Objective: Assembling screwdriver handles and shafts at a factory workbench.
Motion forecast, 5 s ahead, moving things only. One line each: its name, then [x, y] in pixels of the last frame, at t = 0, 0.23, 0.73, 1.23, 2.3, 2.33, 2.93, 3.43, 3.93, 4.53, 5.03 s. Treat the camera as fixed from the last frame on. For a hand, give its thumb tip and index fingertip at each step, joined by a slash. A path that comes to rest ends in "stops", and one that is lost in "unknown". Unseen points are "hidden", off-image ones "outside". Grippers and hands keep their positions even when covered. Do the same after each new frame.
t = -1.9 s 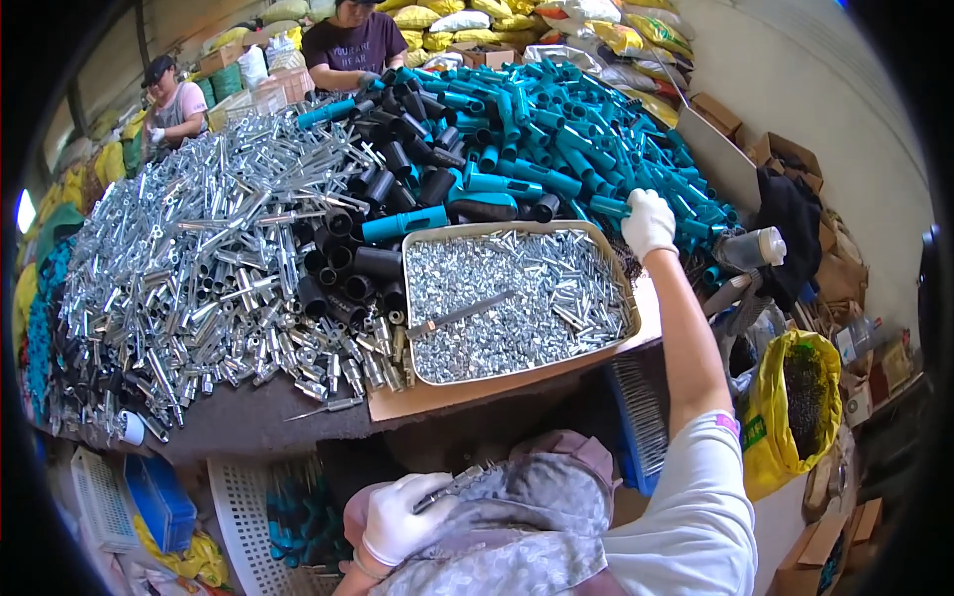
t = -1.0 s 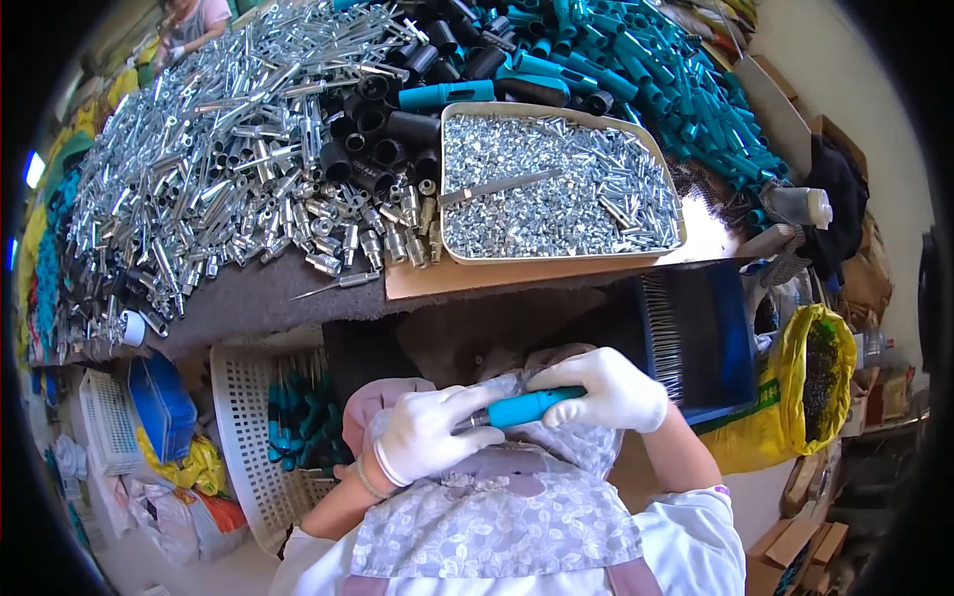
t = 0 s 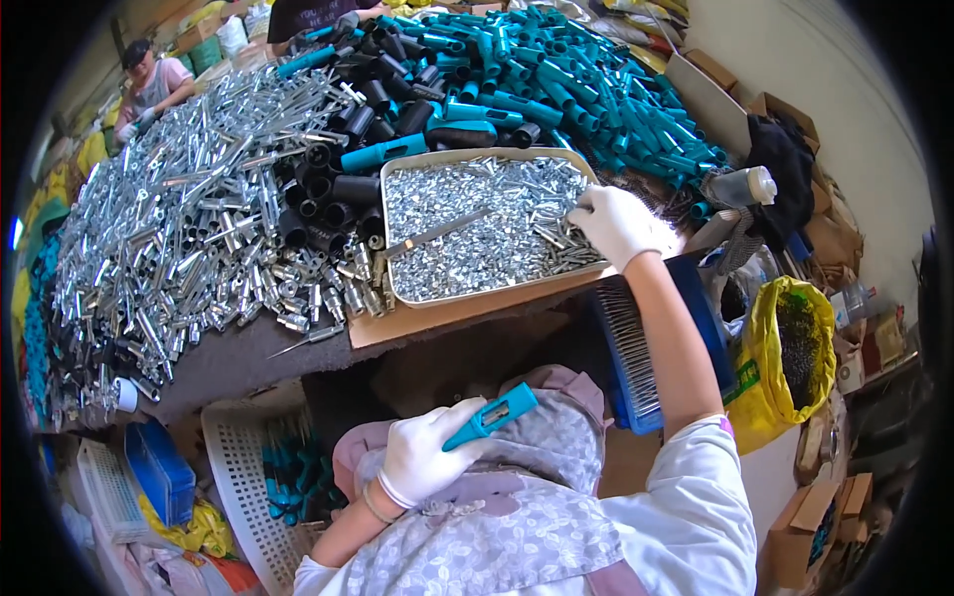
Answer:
teal slotted tube housing: [492, 417] [487, 412] [447, 428] [438, 428] [457, 419] [455, 417] [460, 414] [447, 409] [443, 414] [458, 385] [441, 385]
steel shaft assembly: [495, 416] [492, 409] hidden hidden hidden hidden [456, 419] hidden hidden [459, 386] [448, 383]
left hand: [489, 444]/[482, 402] [484, 439]/[478, 397] [463, 446]/[450, 407] [455, 443]/[442, 409] [444, 442]/[444, 410] [442, 440]/[444, 408] [445, 447]/[438, 396] [436, 427]/[438, 355] [433, 421]/[442, 358] [439, 420]/[424, 359] [431, 415]/[425, 376]
right hand: [571, 215]/[580, 214] [577, 212]/[581, 207] [463, 423]/[460, 412] [458, 425]/[452, 414] [460, 433]/[463, 397] [458, 430]/[457, 389] [499, 225]/[505, 223] [446, 392]/[449, 381] [458, 416]/[453, 390] [493, 280]/[493, 269] [523, 227]/[519, 225]

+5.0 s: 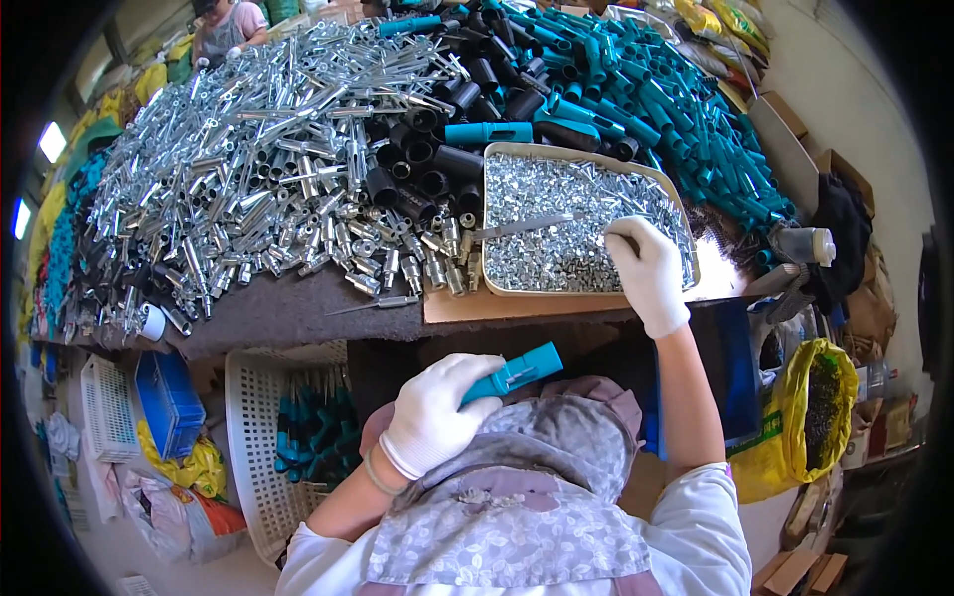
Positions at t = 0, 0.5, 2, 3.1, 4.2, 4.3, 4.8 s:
teal slotted tube housing: [510, 375] [481, 342] [465, 369] [509, 369] [501, 350] [499, 350] [491, 317]
steel shaft assembly: [517, 375] [486, 339] [433, 439] hidden hidden hidden hidden
black plastic sleeve: hidden hidden [501, 270] [498, 382] [491, 361] [488, 361] [479, 330]
left hand: [492, 404]/[497, 364] [480, 376]/[466, 335] [451, 390]/[462, 361] [504, 406]/[515, 369] [503, 386]/[496, 349] [502, 386]/[494, 347] [500, 361]/[480, 310]
right hand: [614, 238]/[610, 236] [492, 367]/[497, 356] [525, 282]/[497, 256] [615, 290]/[609, 256] [667, 174]/[673, 168] [669, 172]/[677, 165] [576, 235]/[574, 222]

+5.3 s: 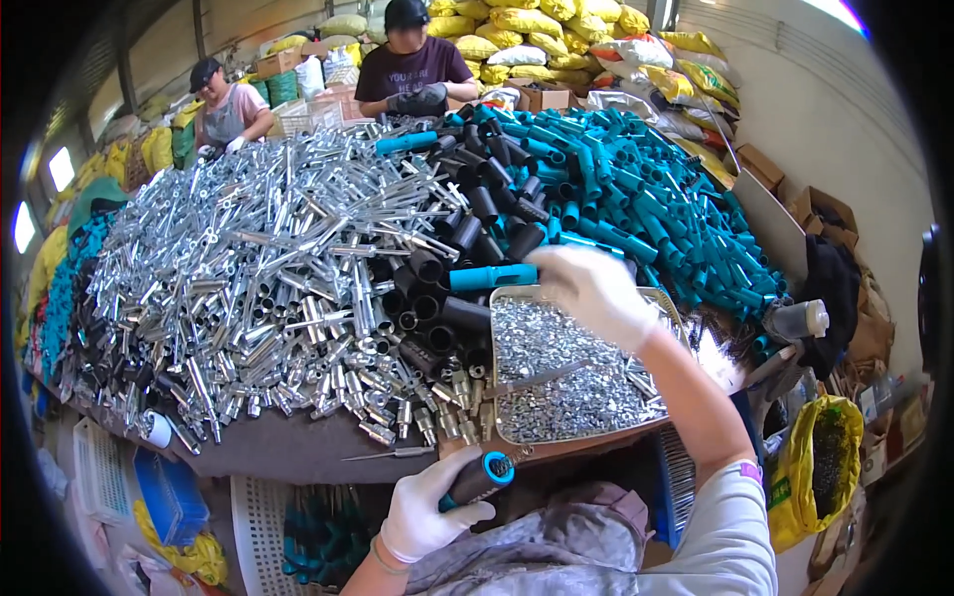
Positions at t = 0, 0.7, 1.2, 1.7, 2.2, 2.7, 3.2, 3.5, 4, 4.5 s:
teal slotted tube housing: [489, 472] [457, 496] [471, 559] [485, 580] [467, 581] [452, 586] [451, 589] [459, 568] [499, 525] [498, 521]
black plastic sleeve: [475, 481] [447, 506] [475, 558] [490, 580] [486, 577] [465, 585] [459, 590] [479, 565] [521, 548] hidden
teal and black pistol grip: [560, 268] [603, 428] [587, 536] [588, 521] [578, 544] [558, 558] [545, 572] [546, 541] [549, 568] [588, 516]
steel nozzle tip: hidden hidden hidden hidden hidden hidden hidden hidden [380, 420] [428, 500]
dark coil spring: hidden [485, 475] [519, 551] hidden hidden hidden hidden hidden hidden hidden
left hand: [499, 509]/[480, 451] [470, 539]/[441, 478] [472, 586]/[475, 536] outside/[498, 564] [467, 577]/[458, 551] [462, 566]/[456, 549] [469, 574]/[460, 554] [455, 570]/[454, 554] [386, 435]/[385, 423] [424, 490]/[423, 487]
right hand: [557, 304]/[543, 281] [610, 421]/[586, 386] [572, 561]/[547, 529] [567, 569]/[532, 580] [609, 484]/[564, 463] [571, 528]/[535, 508] [556, 549]/[516, 531] [523, 516]/[523, 509] [485, 541]/[474, 515] [480, 532]/[472, 491]

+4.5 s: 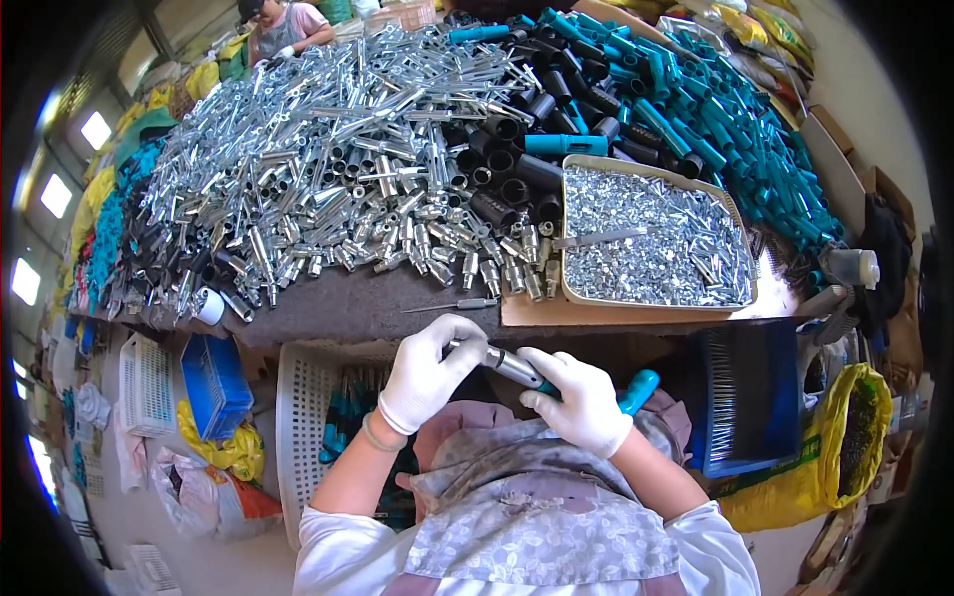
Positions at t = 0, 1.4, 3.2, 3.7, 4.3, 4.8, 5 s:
teal slotted tube housing: [547, 387] [580, 420] [553, 383] hidden hidden hidden hidden
steel shaft assembly: [516, 368] [552, 412] hidden hidden hidden hidden hidden
teal and black pistol grip: [637, 393] [676, 409] [519, 408] [550, 405] [559, 399] stops
steel nozzle tip: [480, 353] [511, 404] hidden hidden hidden hidden hidden
left hand: [478, 341]/[477, 340] [523, 408]/[523, 391] [526, 421]/[522, 383] [558, 419]/[550, 399] [566, 414]/[553, 398] [567, 408]/[557, 400] [561, 406]/[557, 391]
right hand: [527, 399]/[525, 351] [558, 430]/[557, 397] [556, 362]/[553, 365] [534, 401]/[540, 402] [553, 366]/[547, 363] [550, 360]/[549, 366] [569, 353]/[564, 355]

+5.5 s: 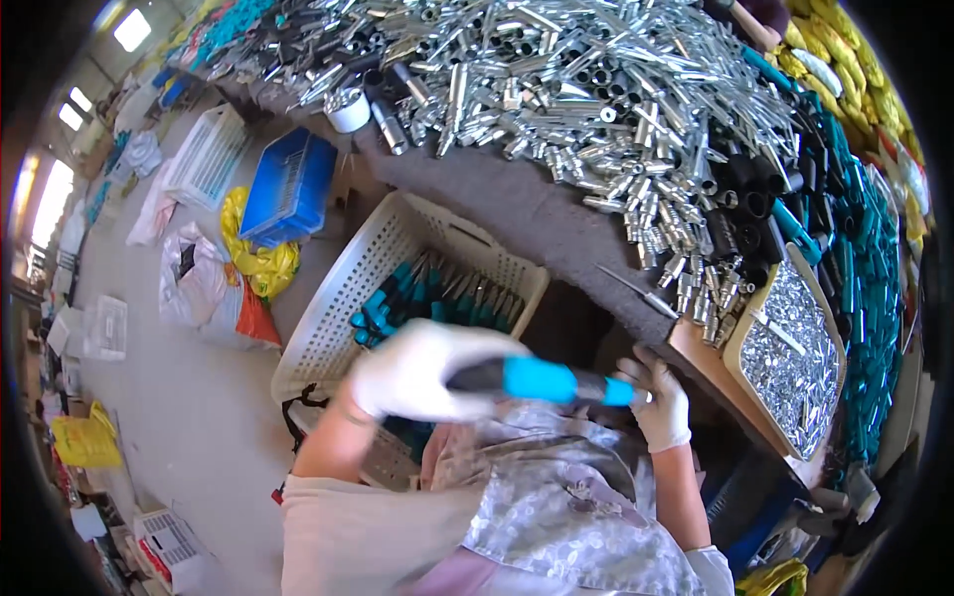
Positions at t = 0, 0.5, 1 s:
teal and black pistol grip: [514, 377] [445, 314] hidden
left hand: [498, 416]/[529, 362] [433, 331]/[446, 305] [436, 346]/[445, 333]
right hand: [663, 368]/[640, 355] [650, 401]/[630, 389] [629, 417]/[613, 407]

